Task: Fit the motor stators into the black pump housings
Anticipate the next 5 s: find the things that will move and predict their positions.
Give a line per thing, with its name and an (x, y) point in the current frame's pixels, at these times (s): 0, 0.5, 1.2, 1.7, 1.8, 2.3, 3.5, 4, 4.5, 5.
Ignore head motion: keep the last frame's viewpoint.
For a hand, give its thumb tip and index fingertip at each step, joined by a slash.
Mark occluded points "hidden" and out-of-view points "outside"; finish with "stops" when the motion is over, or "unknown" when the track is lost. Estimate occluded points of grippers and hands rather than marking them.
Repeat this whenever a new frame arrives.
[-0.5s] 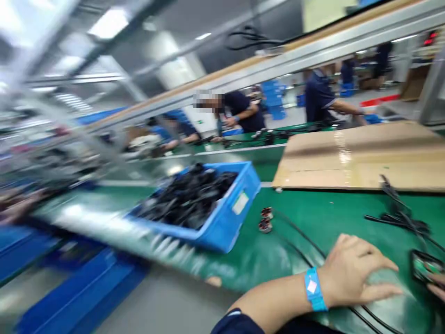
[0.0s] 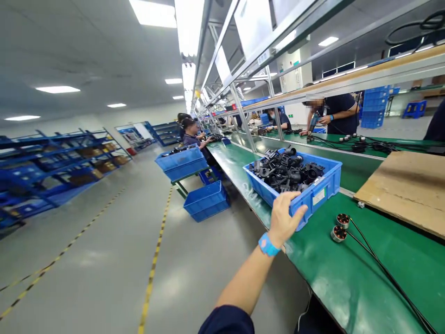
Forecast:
motor stator with cable and control box: (343, 221) (343, 221) (374, 221) (411, 228) (422, 230) (435, 236) (418, 260) (413, 256) hidden hidden
black pump housing: hidden hidden (265, 171) (308, 181) (338, 206) (410, 252) (405, 251) (406, 248) (395, 230) (346, 216)
left hand: (304, 204)/(298, 193) (272, 168)/(263, 168) (266, 173)/(266, 168) (308, 202)/(313, 199) (335, 226)/(340, 232) (407, 285)/(401, 283) (428, 280)/(410, 227) (418, 272)/(399, 217) (402, 246)/(395, 212) (353, 207)/(352, 205)

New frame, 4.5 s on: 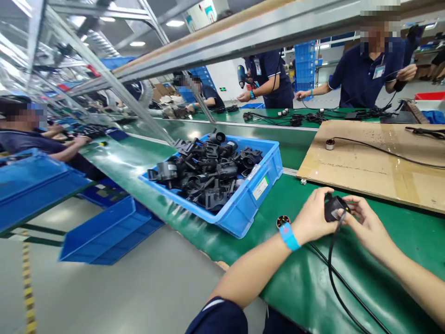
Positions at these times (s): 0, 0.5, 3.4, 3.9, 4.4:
motor stator with cable and control box: (283, 223) (283, 223) hidden (341, 275) (336, 278)
black pump housing: (334, 209) (290, 207) stops
left hand: (341, 224)/(332, 191) (297, 195)/(296, 193) (309, 243)/(316, 258) unknown
right hand: (341, 213)/(343, 200) (353, 226)/(350, 198) unknown

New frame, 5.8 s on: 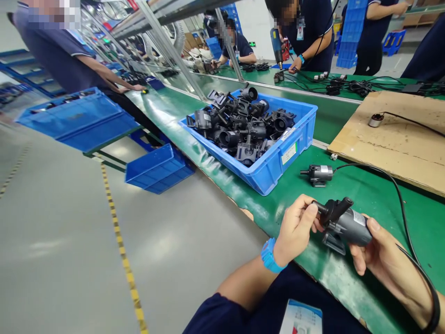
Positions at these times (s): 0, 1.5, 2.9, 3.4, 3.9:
black pump housing: (319, 174) (322, 165) outside outside outside
black pump housing: (346, 225) (307, 181) outside outside outside
motor stator with cable and control box: (375, 120) (375, 120) (375, 120) (383, 109) (374, 107)
motor stator with cable and control box: hidden hidden (434, 100) (402, 100) (386, 100)
left hand: (317, 205)/(318, 213) (311, 187)/(319, 176) outside (398, 115)/(386, 103) (382, 112)/(374, 107)
right hand: (365, 223)/(353, 233) outside unknown

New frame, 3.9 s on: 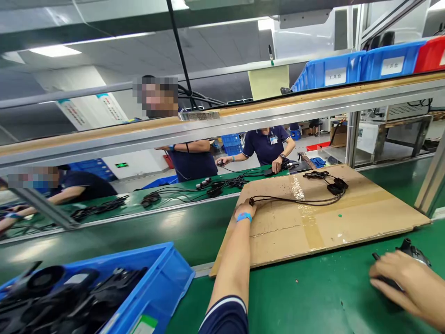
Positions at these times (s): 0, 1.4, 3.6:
black pump housing: (413, 255) (424, 263) hidden
black pump housing: (389, 276) (403, 279) hidden
motor stator with cable and control box: (251, 202) outside outside
motor stator with cable and control box: (252, 199) outside outside
left hand: (257, 204)/(251, 201) outside outside

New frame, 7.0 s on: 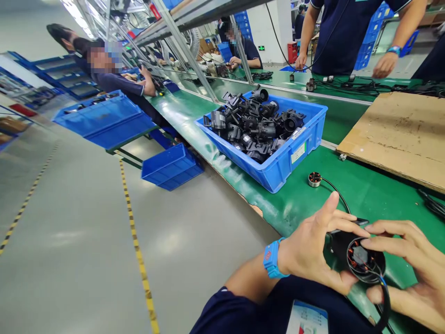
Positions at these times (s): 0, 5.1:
black pump housing: (348, 249) (342, 173)
left hand: (369, 289)/(336, 190) (431, 280)/(395, 178)

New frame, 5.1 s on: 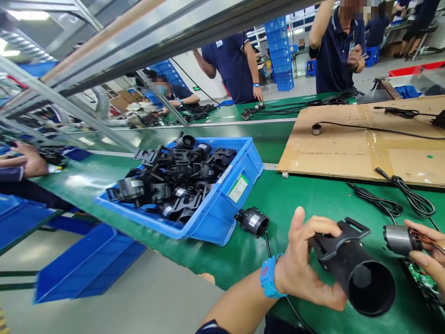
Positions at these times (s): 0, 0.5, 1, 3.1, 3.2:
black pump housing: (253, 222) (253, 222) (253, 222) (253, 222) (271, 217)
black pump housing: (355, 267) (358, 264) (348, 254) (255, 229) (259, 225)
left hand: (358, 303)/(291, 214) (363, 297)/(313, 201) (366, 301)/(352, 214) (249, 237)/(270, 186) (247, 244)/(270, 190)

